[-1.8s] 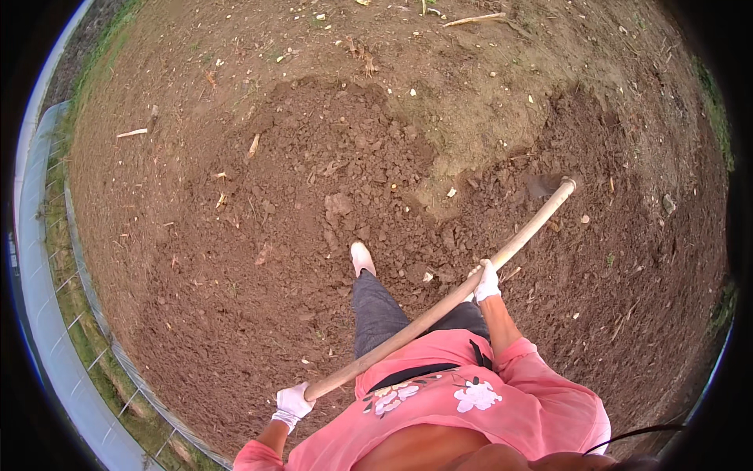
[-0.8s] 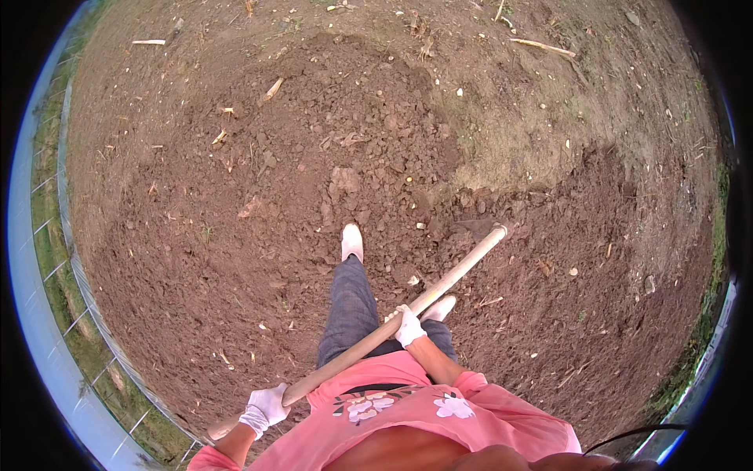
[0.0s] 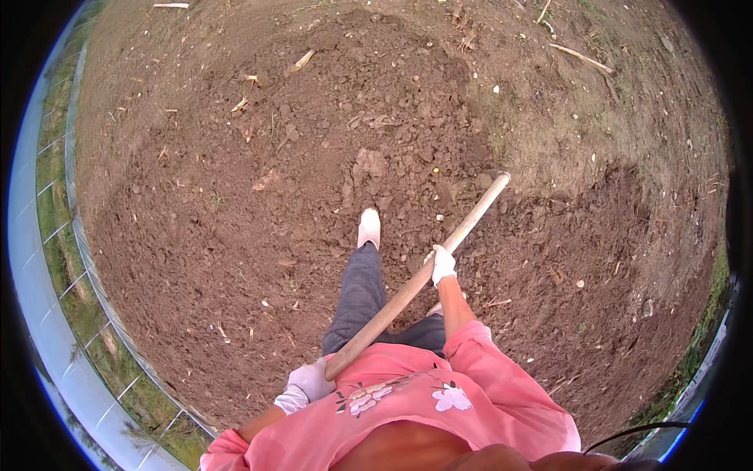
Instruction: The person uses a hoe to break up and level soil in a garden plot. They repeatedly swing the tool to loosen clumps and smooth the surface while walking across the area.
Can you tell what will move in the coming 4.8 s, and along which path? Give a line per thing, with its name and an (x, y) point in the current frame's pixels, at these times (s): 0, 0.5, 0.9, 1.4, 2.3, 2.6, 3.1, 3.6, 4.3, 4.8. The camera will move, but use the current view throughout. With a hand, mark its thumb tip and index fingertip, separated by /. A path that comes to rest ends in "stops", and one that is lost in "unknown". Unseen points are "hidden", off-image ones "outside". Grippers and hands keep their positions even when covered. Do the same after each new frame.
long wooden-handled hoe: (426, 273) (483, 275) (579, 238) (436, 295) (444, 262) (462, 275) (604, 242) (463, 285) (576, 202) (430, 272)
left hand: (332, 378)/(326, 366) (341, 377)/(335, 366) (427, 337)/(423, 323) (313, 403)/(307, 393) (355, 374)/(350, 357) (336, 389)/(329, 376) (469, 329)/(462, 315) (351, 396)/(345, 381) (452, 302)/(443, 289) (331, 385)/(323, 375)
right hand: (441, 244)/(441, 249) (478, 260)/(478, 264) (598, 196)/(596, 203) (432, 279)/(431, 281) (458, 231)/(458, 235) (452, 264)/(452, 270) (621, 196)/(619, 203) (463, 266)/(463, 271) (592, 163)/(590, 172) (427, 253)/(429, 257)

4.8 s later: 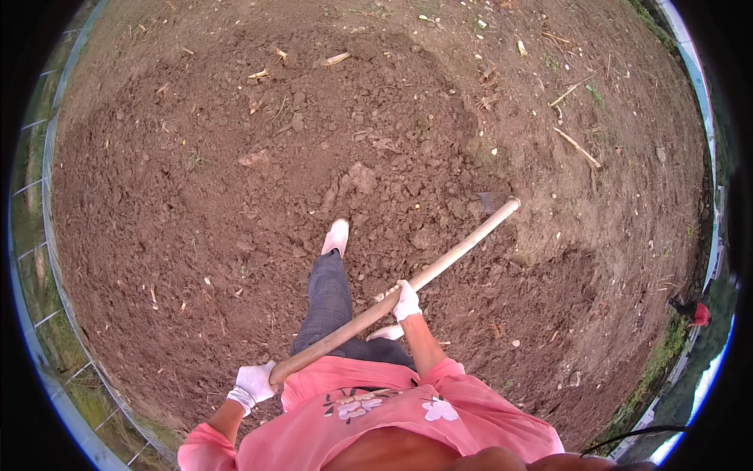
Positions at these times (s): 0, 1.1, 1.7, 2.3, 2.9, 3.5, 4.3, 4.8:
long wooden-handled hoe: (405, 293) (391, 290) (577, 199) (451, 233) (554, 157) (474, 214) (468, 229) (585, 232)
left hand: (283, 382)/(275, 370) (221, 362)/(219, 349) (436, 278)/(432, 263) (294, 332)/(287, 319) (464, 249)/(454, 239) (325, 315)/(317, 302) (347, 311)/(341, 295) (439, 261)/(436, 253)
right hand: (401, 276)/(401, 280) (392, 278)/(392, 283) (598, 174)/(595, 181) (440, 227)/(439, 233) (553, 142)/(553, 147) (449, 215)/(448, 220) (452, 223)/(451, 227) (581, 223)/(576, 228)

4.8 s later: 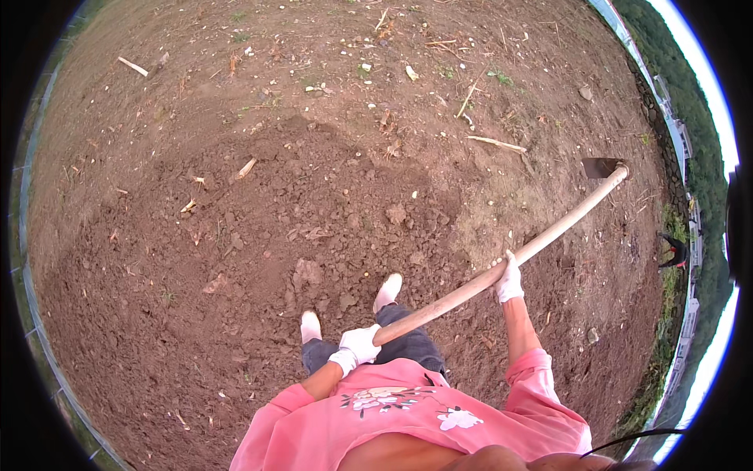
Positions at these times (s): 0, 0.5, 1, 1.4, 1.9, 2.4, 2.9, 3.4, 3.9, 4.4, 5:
long wooden-handled hoe: (508, 265) (415, 307) (467, 303) (518, 287) (427, 325) (536, 277) (428, 311) (541, 248) (425, 296) (519, 233) (413, 282)
left hand: (381, 344)/(377, 337) (323, 396)/(315, 384) (332, 369)/(331, 359) (414, 348)/(410, 339) (297, 379)/(294, 367) (433, 336)/(431, 328) (318, 387)/(314, 375) (442, 326)/(438, 317) (337, 391)/(331, 379) (415, 329)/(411, 321) (346, 393)/(338, 382)
right hand: (506, 252)/(503, 258) (414, 294)/(414, 299) (457, 295)/(456, 299) (522, 273)/(521, 278) (417, 319)/(416, 322) (539, 262)/(537, 267) (415, 308)/(416, 312) (544, 232)/(543, 236) (416, 292)/(416, 296) (514, 219)/(513, 224) (407, 276)/(407, 281)

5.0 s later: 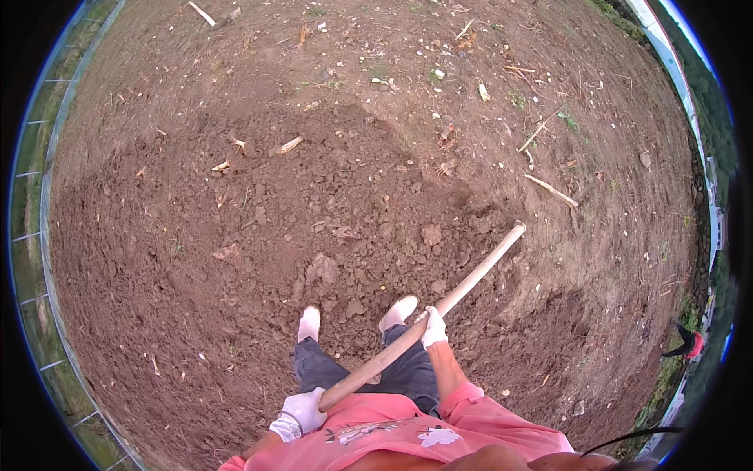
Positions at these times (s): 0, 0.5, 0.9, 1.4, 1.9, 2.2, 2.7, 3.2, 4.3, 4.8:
long wooden-handled hoe: (431, 318) (536, 253) (484, 210) (445, 239) (375, 308) (381, 333) (485, 253) (343, 353) (438, 295) (538, 221)
left hand: (324, 413)/(320, 399) (382, 354)/(381, 342) (373, 333)/(370, 321) (439, 352)/(437, 343) (285, 433)/(280, 424) (285, 432)/(278, 423) (363, 364)/(358, 355) (258, 457)/(252, 449) (359, 411)/(354, 399) (417, 359)/(412, 344)
right hand: (426, 307)/(424, 312) (521, 248)/(519, 253) (460, 219)/(462, 222) (438, 216)/(442, 221) (357, 316)/(359, 321) (363, 337)/(364, 344) (492, 218)/(493, 227) (327, 356)/(328, 361) (426, 301)/(427, 303) (511, 227)/(512, 230)

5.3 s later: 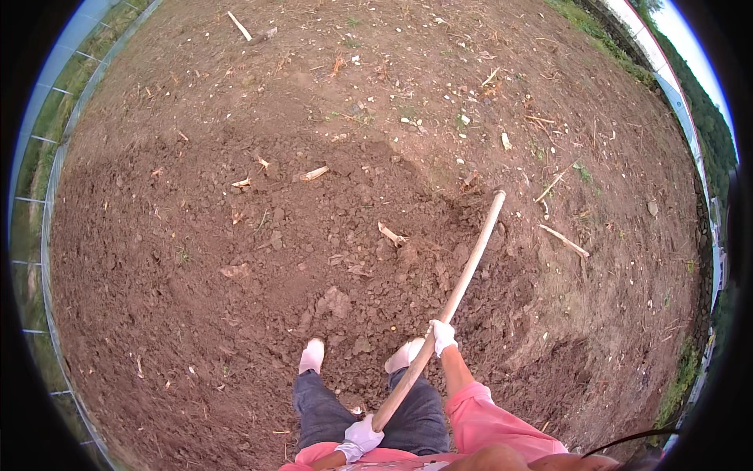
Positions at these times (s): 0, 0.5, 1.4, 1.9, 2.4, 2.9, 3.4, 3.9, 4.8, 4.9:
long wooden-handled hoe: (449, 311) (558, 239) (506, 249) (439, 305) (410, 341) (530, 170) (419, 288) (401, 335) (370, 312) (374, 313)
left hand: (386, 433)/(376, 423) (416, 391)/(413, 374) (530, 338)/(522, 339) (368, 446)/(367, 430) (293, 464)/(288, 448) (428, 326)/(421, 310) (375, 428)/(363, 415) (313, 459)/(306, 445) (311, 434)/(304, 417) (313, 432)/(305, 416)
right hand: (432, 322)/(433, 325) (512, 268)/(515, 268) (488, 233)/(489, 237) (420, 313)/(421, 318) (375, 363)/(376, 365) (489, 207)/(494, 207) (388, 328)/(390, 330) (383, 341)/(384, 344) (341, 347)/(339, 352) (361, 317)/(360, 324)

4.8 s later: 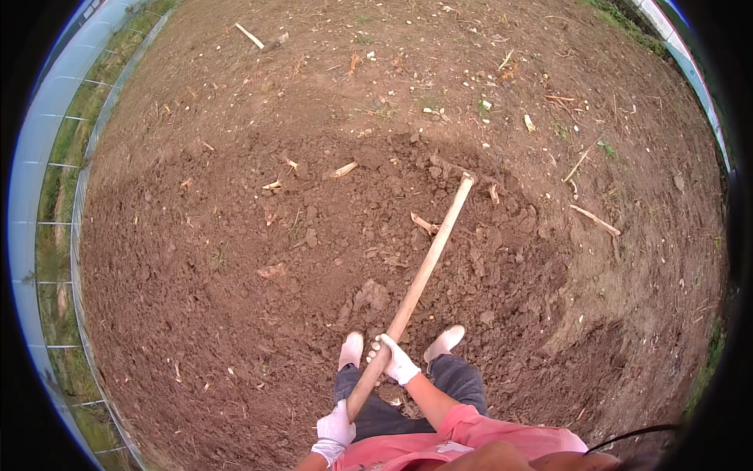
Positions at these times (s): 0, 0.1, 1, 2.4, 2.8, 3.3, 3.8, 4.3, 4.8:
long wooden-handled hoe: (411, 300) (414, 301) (403, 354) (430, 350) (498, 337) (642, 348) (506, 386) (627, 389) (541, 355)
left hand: (350, 424)/(344, 407) (351, 422)/(344, 406) outside (302, 441)/(294, 431) (327, 406)/(327, 391) (506, 420)/(508, 403) (358, 412)/(361, 397) (485, 407)/(487, 396) (436, 413)/(432, 399)
right hand: (382, 336)/(379, 342) (401, 306)/(400, 313) (391, 357)/(393, 359) (394, 354)/(394, 361) (442, 344)/(441, 348) (642, 332)/(640, 336) (480, 378)/(478, 380) (613, 381)/(610, 383) (527, 354)/(525, 356)

